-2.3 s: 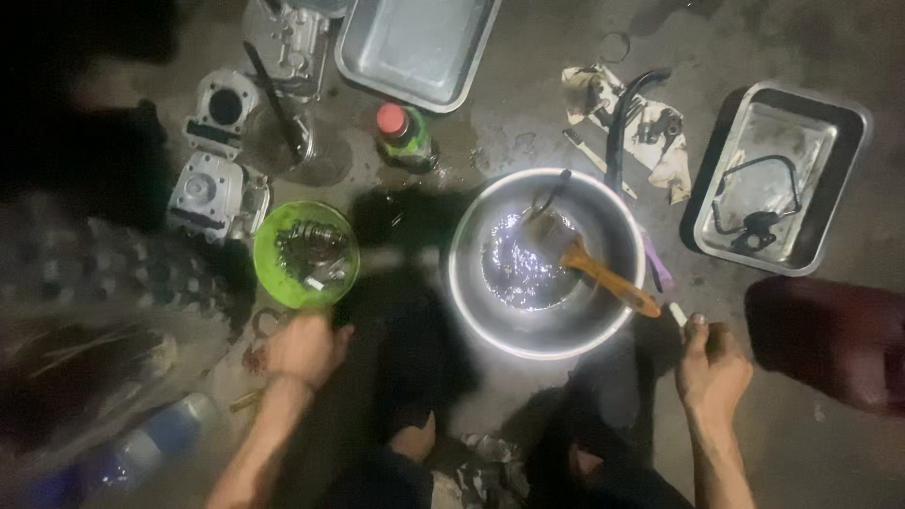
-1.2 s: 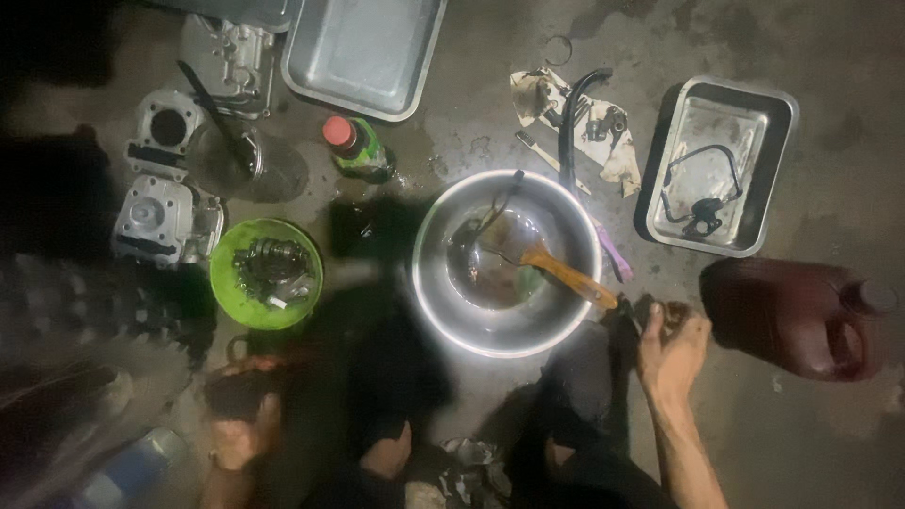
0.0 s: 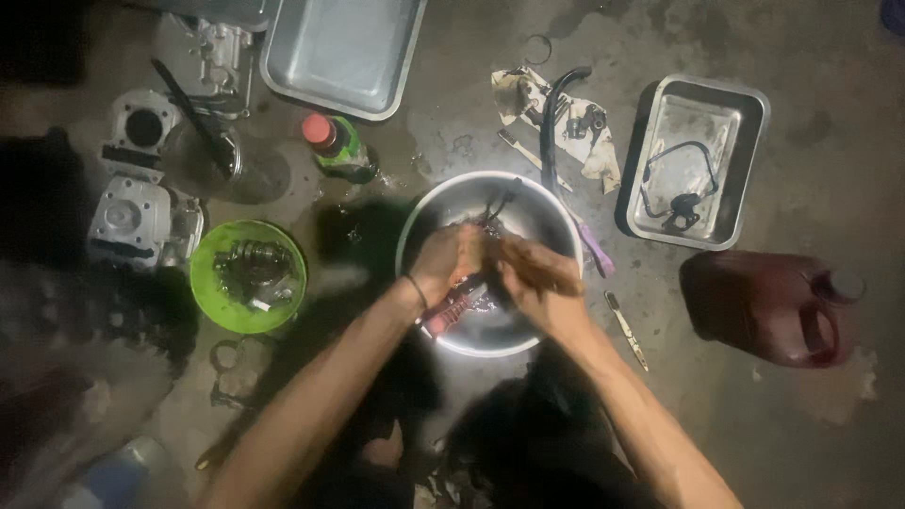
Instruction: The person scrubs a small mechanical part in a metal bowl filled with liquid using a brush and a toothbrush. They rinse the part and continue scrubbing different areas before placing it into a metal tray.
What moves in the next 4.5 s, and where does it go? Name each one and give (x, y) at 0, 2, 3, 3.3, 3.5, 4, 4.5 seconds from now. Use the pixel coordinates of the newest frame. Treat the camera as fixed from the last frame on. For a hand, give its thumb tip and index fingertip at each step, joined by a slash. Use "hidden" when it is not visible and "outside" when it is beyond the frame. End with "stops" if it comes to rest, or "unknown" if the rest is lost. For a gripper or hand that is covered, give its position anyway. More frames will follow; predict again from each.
paintbrush with orange handle: (520, 266) (536, 261) (541, 256) (519, 307) (535, 317) (519, 289) (534, 270)
wire brush with red handle: (460, 300) (474, 274) (470, 276) (471, 278) (473, 275) (468, 282) (471, 285)
left hand: (471, 224)/(485, 252) (472, 297)/(468, 317) (464, 316)/(462, 320) (462, 322)/(461, 317) (462, 309)/(466, 308) (476, 315)/(467, 314) (481, 313)/(472, 327)
right hand: (495, 268)/(492, 254) (521, 249)/(534, 256) (535, 288)/(534, 249) (501, 331)/(504, 331) (500, 319)/(516, 336) (514, 305)/(519, 294) (522, 280)/(528, 279)

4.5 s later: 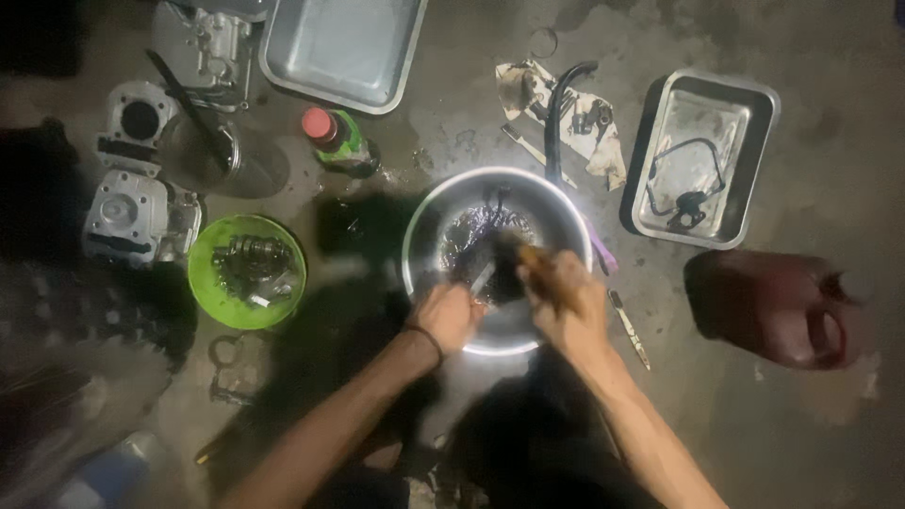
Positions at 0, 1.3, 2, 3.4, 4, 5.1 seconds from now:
paintbrush with orange handle: (537, 269) (527, 297) (543, 269) (700, 309) (656, 290) (656, 290)
wire brush with red handle: (474, 284) (465, 291) (469, 293) (481, 293) (539, 302) (594, 304)
small metal sensor with black cable: (493, 221) (493, 221) (493, 221) (493, 221) (488, 242) (488, 246)
left hand: (483, 313)/(474, 326) (476, 312)/(467, 327) (478, 298)/(480, 314) (485, 302)/(489, 319) (495, 299)/(496, 300) (508, 328)/(501, 283)
right hand: (525, 279)/(532, 278) (488, 297)/(497, 297) (512, 276)/(527, 279) (696, 297)/(679, 306) (534, 342)/(538, 340) (615, 280)/(617, 323)

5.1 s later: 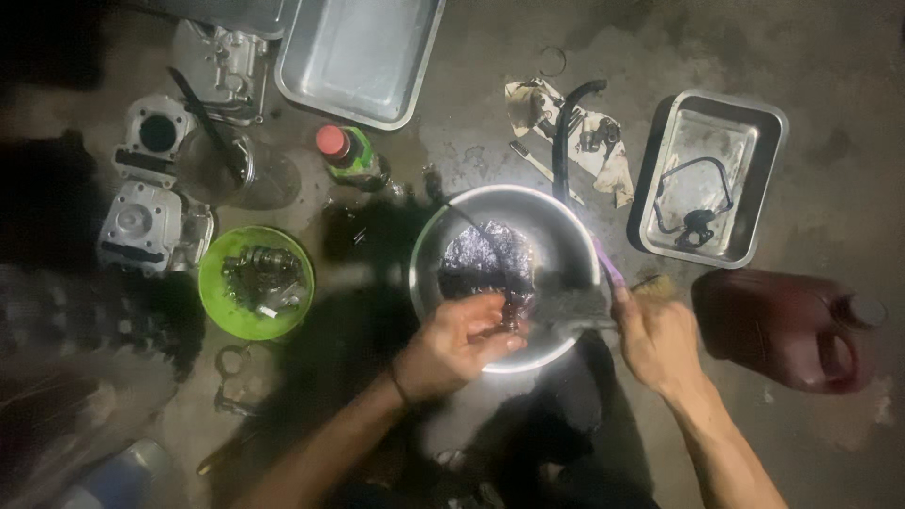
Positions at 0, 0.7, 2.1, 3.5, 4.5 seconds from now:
wire brush with red handle: (601, 320) (591, 307) (617, 261) (621, 281) (592, 286)
small metal sensor with black cable: (498, 266) (517, 248) (522, 236) (546, 264) (543, 276)
left hand: (514, 343)/(508, 298) (497, 363)/(511, 292) (527, 303)/(538, 264) (508, 303)/(529, 274) (521, 347)/(529, 283)
right hand: (622, 296)/(624, 339) (615, 273)/(628, 299) (646, 250)/(651, 268) (638, 269)/(649, 284) (618, 266)/(620, 280)

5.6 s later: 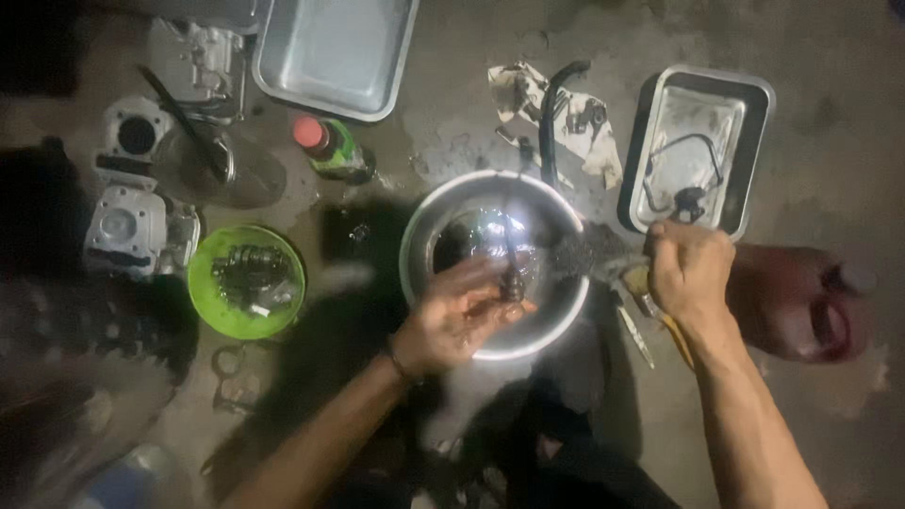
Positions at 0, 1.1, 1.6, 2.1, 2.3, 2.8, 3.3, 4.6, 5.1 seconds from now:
wire brush with red handle: (625, 260) (616, 271) (602, 276) (601, 257) (583, 258) (534, 282) (578, 286) (576, 297) (616, 280)
small metal sensor with black cable: (511, 259) (497, 265) (505, 265) (490, 261) (479, 256) (484, 250) (492, 254) (488, 244) (491, 270)
left hand: (505, 315)/(510, 257) (504, 312)/(515, 276) (510, 305)/(523, 269) (499, 310)/(505, 258) (498, 312)/(500, 261) (502, 294)/(505, 260) (500, 325)/(507, 279) (474, 280)/(500, 270) (510, 349)/(510, 284)
right hand: (662, 234)/(654, 249) (653, 248)/(660, 266) (625, 246)/(634, 266) (625, 233)/(640, 257) (604, 240)/(629, 291) (553, 295)/(556, 283) (603, 263)/(608, 282) (608, 260)/(616, 281) (641, 259)/(646, 265)

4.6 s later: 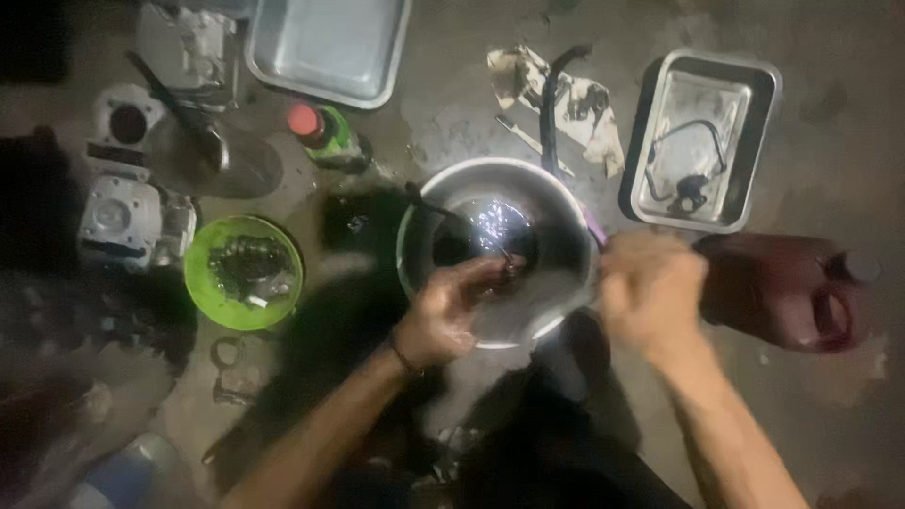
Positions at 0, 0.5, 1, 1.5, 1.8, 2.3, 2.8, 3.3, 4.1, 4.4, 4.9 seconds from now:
wire brush with red handle: (577, 298) (617, 282) (584, 277) (587, 287) (589, 287) (596, 299) (554, 329) (563, 326) (592, 307) (591, 302) (614, 296)
small metal sensor with black cable: (489, 245) (491, 271) (482, 267) (509, 252) (520, 250) (513, 252) (526, 267) (520, 263) (505, 261) (483, 259) (501, 286)
left hand: (475, 281)/(501, 271) (511, 350)/(511, 285) (490, 273)/(510, 253) (502, 336)/(509, 289) (515, 337)/(530, 312) (508, 312)/(513, 287) (515, 309)/(516, 294) (512, 319)/(520, 293) (506, 336)/(524, 296) (504, 351)/(527, 306) (433, 359)/(480, 336)
right hand: (610, 262)/(617, 283) (643, 261)/(647, 267) (618, 264)/(621, 273) (616, 263)/(618, 278) (617, 273)/(623, 280) (641, 265)/(645, 282) (598, 273)/(601, 289) (609, 281)/(611, 290) (626, 273)/(630, 286) (627, 270)/(638, 282) (637, 276)/(645, 281)

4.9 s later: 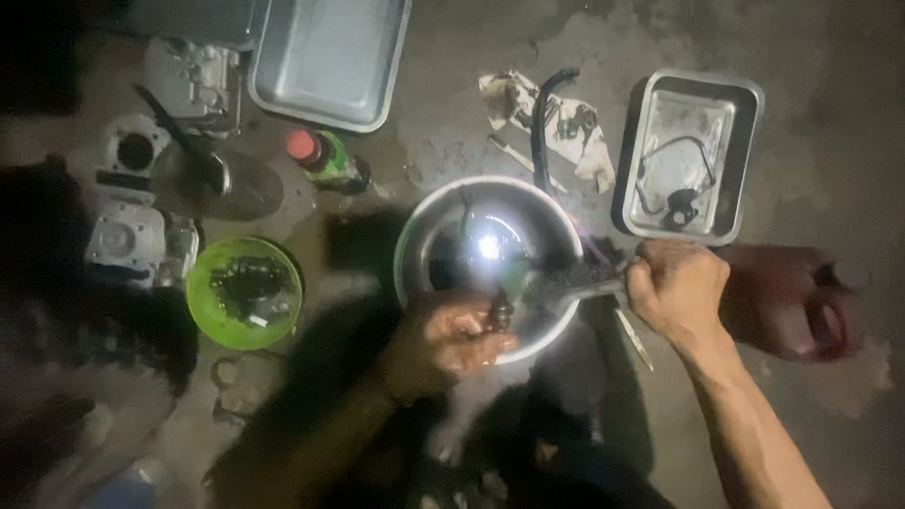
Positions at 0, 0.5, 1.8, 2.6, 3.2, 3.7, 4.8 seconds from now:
wire brush with red handle: (601, 288) (606, 254) (576, 278) (599, 253) (594, 278) (622, 232) (585, 286)
small metal sensor with black cable: (488, 283) (485, 260) (518, 252) (492, 258) (502, 250) (506, 255) (498, 266)
left hand: (423, 359)/(469, 334) (461, 353)/(492, 310) (459, 269)/(495, 237) (472, 282)/(497, 242) (471, 300)/(486, 257) (471, 300)/(477, 256) (528, 284)/(530, 258)
right hand: (623, 268)/(631, 273) (646, 245)/(652, 266) (635, 236)/(623, 234) (642, 231)/(645, 242) (643, 235)/(636, 250) (659, 231)/(653, 234) (635, 246)/(625, 245)

